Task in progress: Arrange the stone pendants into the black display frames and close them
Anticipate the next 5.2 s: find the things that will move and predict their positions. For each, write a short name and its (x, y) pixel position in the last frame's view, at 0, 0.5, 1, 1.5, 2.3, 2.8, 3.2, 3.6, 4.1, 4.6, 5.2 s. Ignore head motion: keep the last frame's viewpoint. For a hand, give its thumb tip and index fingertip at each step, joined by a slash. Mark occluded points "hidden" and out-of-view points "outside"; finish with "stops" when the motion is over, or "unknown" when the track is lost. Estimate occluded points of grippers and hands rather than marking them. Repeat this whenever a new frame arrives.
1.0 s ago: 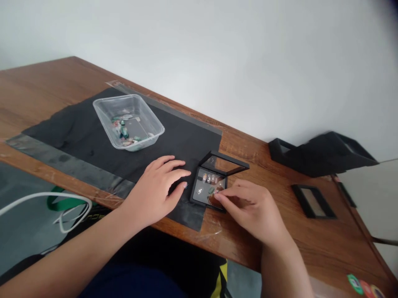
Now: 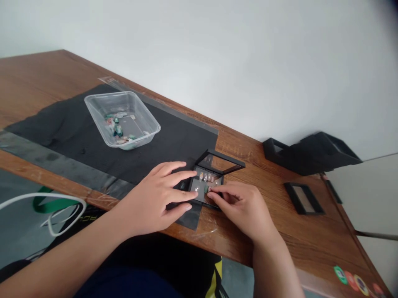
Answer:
shiny teal stone pendant: hidden hidden hidden hidden hidden hidden (183, 185) (186, 189) (172, 169) (213, 223) (222, 219)
left hand: (188, 202)/(198, 196) (191, 214)/(199, 193) (198, 229)/(202, 197) (195, 227)/(206, 199) (198, 241)/(206, 199) (189, 210)/(201, 182) (178, 186)/(182, 174) (181, 186)/(185, 187) (167, 172)/(168, 170) (200, 213)/(214, 218) (209, 213)/(223, 215)
right hand: (211, 193)/(209, 192) (211, 192)/(207, 191) (210, 197)/(205, 197) (208, 199)/(204, 199) (209, 195)/(206, 194) (212, 195)/(209, 193) (227, 186)/(225, 194) (226, 188)/(224, 195) (221, 192)/(218, 192) (214, 231)/(208, 219) (216, 225)/(215, 214)

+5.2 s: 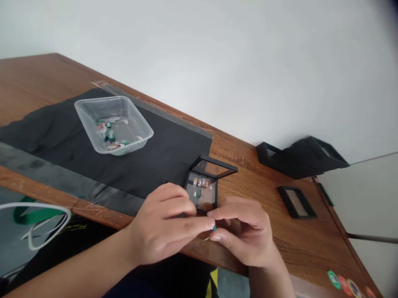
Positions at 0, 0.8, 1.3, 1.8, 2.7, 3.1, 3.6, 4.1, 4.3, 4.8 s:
shiny teal stone pendant: (214, 228) (215, 187) (216, 187) (214, 188) (210, 221) (210, 212) stops
left hand: (201, 221)/(215, 223) (196, 200)/(198, 191) (203, 210)/(199, 193) (206, 217)/(198, 202) (209, 219)/(206, 209) (204, 212)/(206, 209) (205, 211)/(211, 204) (206, 211)/(212, 206) (207, 212)/(211, 205) (207, 213)/(214, 206)
right hand: (208, 234)/(207, 222) (214, 191)/(214, 189) (215, 192)/(215, 189) (216, 193)/(214, 194) (212, 220)/(210, 221) (213, 213)/(207, 214) (212, 215)/(208, 216) (209, 212)/(206, 217) (214, 206)/(209, 211) (213, 209)/(209, 214)

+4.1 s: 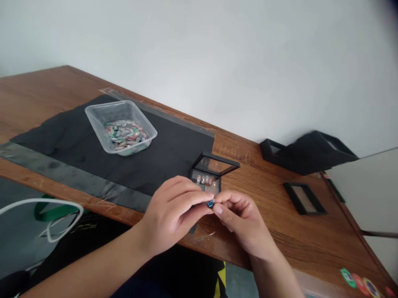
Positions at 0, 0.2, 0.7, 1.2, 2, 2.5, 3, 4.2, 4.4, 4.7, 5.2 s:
shiny teal stone pendant: (211, 204) (211, 204) (213, 206) (212, 197) (210, 191) (207, 191) (213, 192) (209, 192) (208, 193) stops
left hand: (208, 205)/(214, 199) (210, 206)/(213, 198) (210, 208)/(216, 200) (196, 201)/(205, 201) (196, 200)/(204, 199) (193, 198)/(201, 186) (191, 197)/(200, 188) (193, 196)/(200, 194) (195, 197)/(201, 196) (196, 200)/(203, 195) (196, 194)/(196, 189)
right hand: (212, 206)/(209, 211) (216, 200)/(212, 206) (215, 202)/(212, 208) (214, 195)/(212, 201) (209, 196)/(212, 191) (208, 193)/(209, 193) (210, 194)/(216, 192) (212, 196)/(209, 193) (215, 195)/(208, 190) (216, 197)/(203, 194) (207, 197)/(205, 194)

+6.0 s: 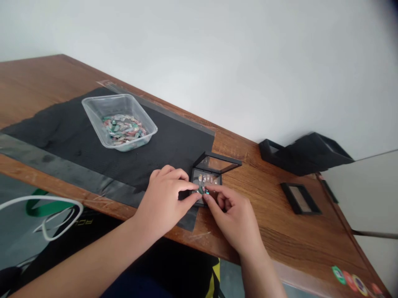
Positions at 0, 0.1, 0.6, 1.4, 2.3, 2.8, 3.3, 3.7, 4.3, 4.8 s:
left hand: (198, 192)/(199, 189) (198, 192)/(200, 189) (197, 189)/(203, 186) (198, 192)/(205, 189) (200, 199)/(206, 199) (199, 198)/(205, 196) (198, 194)/(202, 187) (199, 195)/(202, 189) (194, 194)/(201, 186) (195, 193)/(200, 191)
right hand: (207, 195)/(203, 188) (207, 194)/(204, 189) (207, 196)/(204, 189) (205, 199)/(202, 195) (209, 201)/(200, 191) (209, 200)/(205, 193) (210, 197)/(208, 194) (211, 197)/(211, 198) (210, 195)/(209, 197) (212, 196)/(208, 196)

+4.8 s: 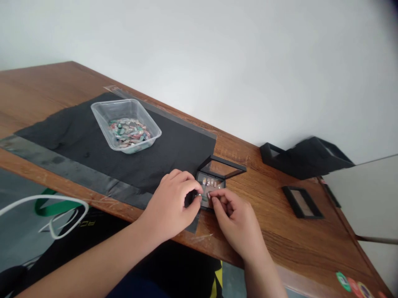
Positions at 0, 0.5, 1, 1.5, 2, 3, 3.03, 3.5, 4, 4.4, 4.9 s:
pink stone pendant: (209, 196) (209, 195) (208, 195) (210, 195) (211, 195) (215, 197) (215, 197) (217, 198) (214, 196) stops
left hand: (197, 195)/(202, 194) (200, 198)/(203, 194) (202, 191)/(199, 194) (196, 193)/(201, 193) (199, 194)/(206, 195) (192, 194)/(195, 196) (192, 194)/(195, 197) (196, 194)/(196, 195) (197, 193)/(199, 194) stops
right hand: (214, 199)/(210, 199) (209, 200)/(209, 200) (210, 199)/(209, 200) (211, 199)/(208, 188) (211, 199)/(206, 191) (216, 202)/(211, 198) (216, 202)/(211, 198) (220, 203)/(215, 197) (220, 198)/(218, 198) (218, 197)/(220, 201) (224, 204)/(221, 201)

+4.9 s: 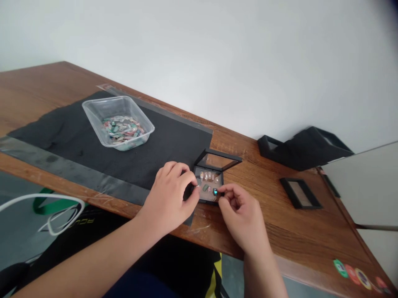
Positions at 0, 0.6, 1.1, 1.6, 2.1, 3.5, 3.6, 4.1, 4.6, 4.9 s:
pale stone pendant: hidden hidden hidden hidden hidden hidden hidden (137, 116) (128, 104) (130, 101)
left hand: (193, 186)/(195, 187) (195, 186)/(197, 185) (195, 186)/(199, 187) (196, 187)/(198, 186) (194, 189)/(197, 185) (136, 133)/(137, 129) (138, 135)/(138, 132) (141, 121)/(135, 120) (132, 105)/(131, 114) (131, 103)/(130, 107)
right hand: (220, 197)/(217, 194) (216, 195)/(215, 192) (213, 194)/(213, 192) (214, 194)/(213, 193) (214, 194)/(213, 194) (211, 191)/(212, 196) (211, 191)/(212, 196) (212, 191)/(213, 197) stops

